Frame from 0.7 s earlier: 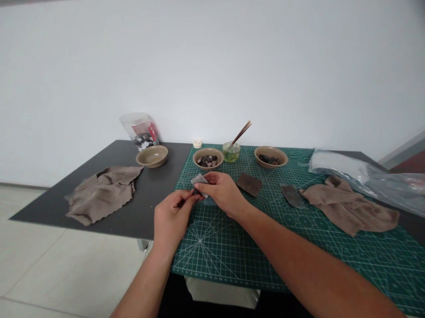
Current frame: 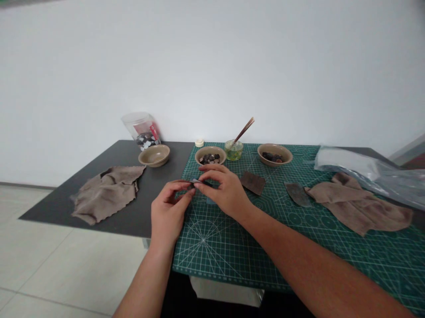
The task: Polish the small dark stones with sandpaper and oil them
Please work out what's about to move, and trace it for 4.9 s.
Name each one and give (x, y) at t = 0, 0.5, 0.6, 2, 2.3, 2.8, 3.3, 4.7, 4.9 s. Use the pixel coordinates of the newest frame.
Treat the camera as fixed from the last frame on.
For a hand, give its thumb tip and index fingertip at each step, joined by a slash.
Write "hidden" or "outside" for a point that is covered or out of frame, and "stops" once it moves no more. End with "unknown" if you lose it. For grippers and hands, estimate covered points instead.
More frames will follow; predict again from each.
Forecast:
small blue-gray sandpaper piece: (198, 182) (188, 187) (189, 186) (186, 192) (184, 196) (186, 191) (181, 183) (194, 189) (194, 189)
small dark stone: (192, 185) hidden hidden hidden hidden hidden (147, 194) (174, 196) (178, 195)
left hand: (194, 191)/(188, 187) (191, 192)/(188, 191) (191, 192)/(186, 191) (191, 195)/(187, 197) (189, 197)/(184, 200) (189, 196)/(181, 200) (151, 192)/(139, 201) (179, 193)/(186, 192) (186, 193)/(189, 191)
right hand: (196, 185)/(198, 184) (195, 195)/(186, 186) (195, 195)/(186, 186) (193, 199)/(181, 189) (193, 200)/(181, 188) (194, 199)/(183, 188) (192, 187)/(184, 188) (233, 217)/(224, 210) (233, 220)/(226, 213)

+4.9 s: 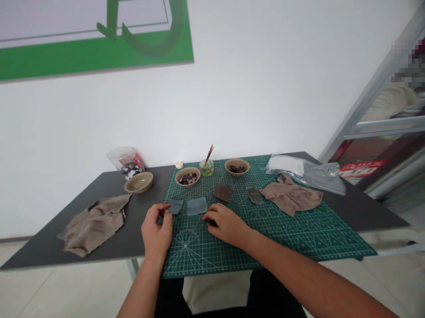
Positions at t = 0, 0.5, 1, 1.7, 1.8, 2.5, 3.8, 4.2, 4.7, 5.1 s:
small dark stone: (161, 213) (174, 166) (182, 169) (191, 174) (187, 169) (183, 167) (197, 174) stops
bunch of thin wooden brushes: (209, 155) (209, 155) (209, 155) (209, 155) (209, 155) (208, 153) (221, 168) stops
left hand: (167, 210)/(170, 208) (182, 165)/(181, 164) (184, 175)/(187, 173) (195, 175)/(197, 174) (189, 172)/(190, 169) (186, 170)/(186, 163) (200, 177)/(196, 171) (203, 178)/(199, 172) stops
right hand: (207, 225)/(202, 221) (240, 180)/(238, 179) (231, 164)/(230, 162) (194, 173)/(200, 168) (199, 167)/(207, 168) (203, 154)/(206, 157) (223, 161)/(222, 164) (219, 166)/(220, 167) (221, 166)/(220, 163) (222, 164)/(223, 164)

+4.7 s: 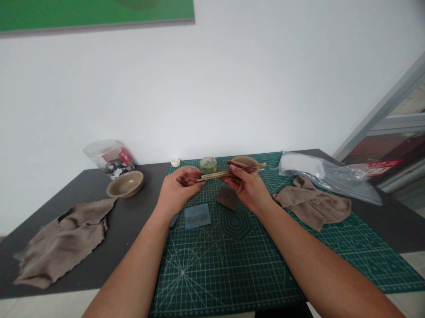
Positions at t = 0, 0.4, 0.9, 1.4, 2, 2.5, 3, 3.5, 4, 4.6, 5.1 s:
small dark stone: (199, 179) (200, 179) (191, 172) (190, 172) (191, 173) (192, 172) (193, 174) (191, 172) (190, 172) (198, 176) (242, 161)
bunch of thin wooden brushes: (230, 173) (232, 173) (238, 158) (240, 159) (245, 154) (242, 151) (236, 154) (229, 153) (216, 145) (209, 153) (209, 153)
left hand: (206, 184)/(201, 175) (206, 185)/(201, 176) (196, 176)/(189, 171) (195, 177)/(189, 172) (195, 176)/(189, 173) (196, 177)/(189, 175) (197, 177)/(190, 175) (196, 177)/(189, 173) (194, 176)/(189, 172) (199, 183)/(201, 175) (175, 178)/(178, 174)
right hand: (230, 167)/(228, 163) (232, 165)/(232, 164) (227, 156)/(227, 157) (230, 156)/(231, 157) (236, 150)/(234, 152) (232, 148)/(230, 154) (225, 151)/(224, 155) (219, 150)/(218, 154) (207, 146)/(209, 150) (197, 180)/(200, 174) (241, 161)/(243, 159)

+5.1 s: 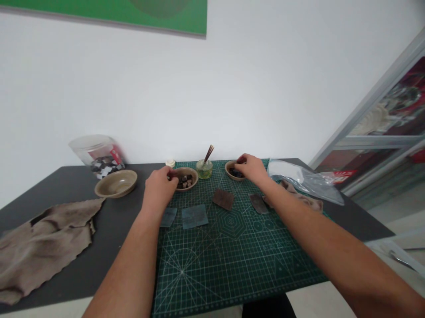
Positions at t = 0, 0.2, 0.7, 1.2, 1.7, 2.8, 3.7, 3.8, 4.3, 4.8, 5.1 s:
small dark stone: hidden hidden hidden hidden (174, 169) (196, 171) (215, 181) (209, 182) (229, 183) (220, 178) (217, 178)
dark gray sandpaper piece: (259, 204) (259, 204) (259, 204) (259, 204) (259, 204) (259, 204) (259, 204) (259, 204) (258, 201) (243, 179) (231, 178)
left hand: (173, 179)/(176, 175) (175, 185)/(182, 181) (184, 183)/(187, 184) (185, 185)/(189, 185) (177, 170)/(181, 164) (201, 174)/(195, 169) (219, 184)/(214, 179) (214, 185)/(209, 181) (232, 185)/(233, 182) (223, 181)/(221, 178) (219, 181)/(218, 179)
right hand: (236, 166)/(237, 164) (237, 170)/(240, 170) (231, 160)/(230, 149) (211, 157)/(214, 144) (226, 185)/(224, 178) unknown

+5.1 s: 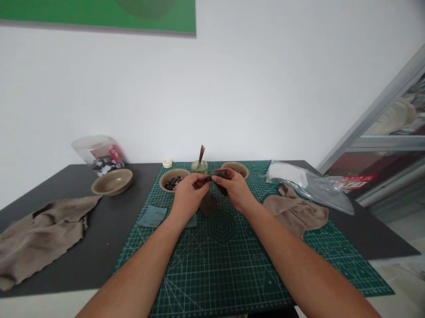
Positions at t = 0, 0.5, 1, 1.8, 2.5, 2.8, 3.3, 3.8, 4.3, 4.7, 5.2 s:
small dark stone: (208, 179) (210, 183) (210, 186) (212, 185) (216, 184) (210, 180) (212, 184) (214, 186) (215, 188) (209, 179) (212, 186)
dark gray sandpaper piece: (221, 179) (221, 183) (221, 184) (220, 183) (225, 178) (225, 177) (223, 180) (225, 180) (225, 182) (231, 176) (223, 183)
left hand: (209, 182)/(209, 180) (209, 185)/(211, 184) (209, 188)/(213, 185) (212, 190)/(215, 191) (215, 188)/(217, 187) (212, 185)/(211, 180) (210, 187)/(213, 183) (212, 187)/(215, 184) (215, 189)/(211, 185) (211, 182)/(209, 174) (211, 188)/(215, 186)
right hand: (212, 178)/(216, 173) (214, 182)/(214, 181) (216, 181)/(216, 179) (214, 182)/(214, 184) (219, 177)/(219, 178) (221, 179)/(221, 175) (218, 182)/(214, 181) (218, 186)/(216, 181) (217, 187)/(216, 182) (227, 176)/(228, 174) (220, 185)/(219, 180)

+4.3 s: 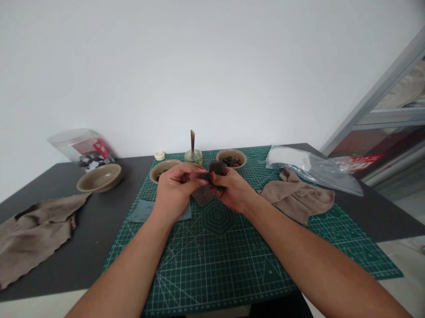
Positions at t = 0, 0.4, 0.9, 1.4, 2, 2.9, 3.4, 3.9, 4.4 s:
small dark stone: (205, 177) (200, 168) (204, 175) (208, 175) (207, 174) (223, 199) (223, 207) stops
dark gray sandpaper piece: (217, 170) (224, 163) (216, 171) (222, 169) (222, 167) (228, 214) stops
left hand: (206, 178)/(201, 174) (201, 171)/(200, 162) (203, 178)/(207, 175) (205, 178)/(209, 177) (205, 176)/(206, 173) (226, 207)/(225, 206) (223, 212)/(227, 212) stops
right hand: (208, 175)/(208, 171) (218, 162)/(220, 161) (210, 173)/(211, 167) (212, 173)/(213, 171) (213, 168)/(216, 168) (229, 213)/(225, 207) (234, 216)/(232, 217) stops

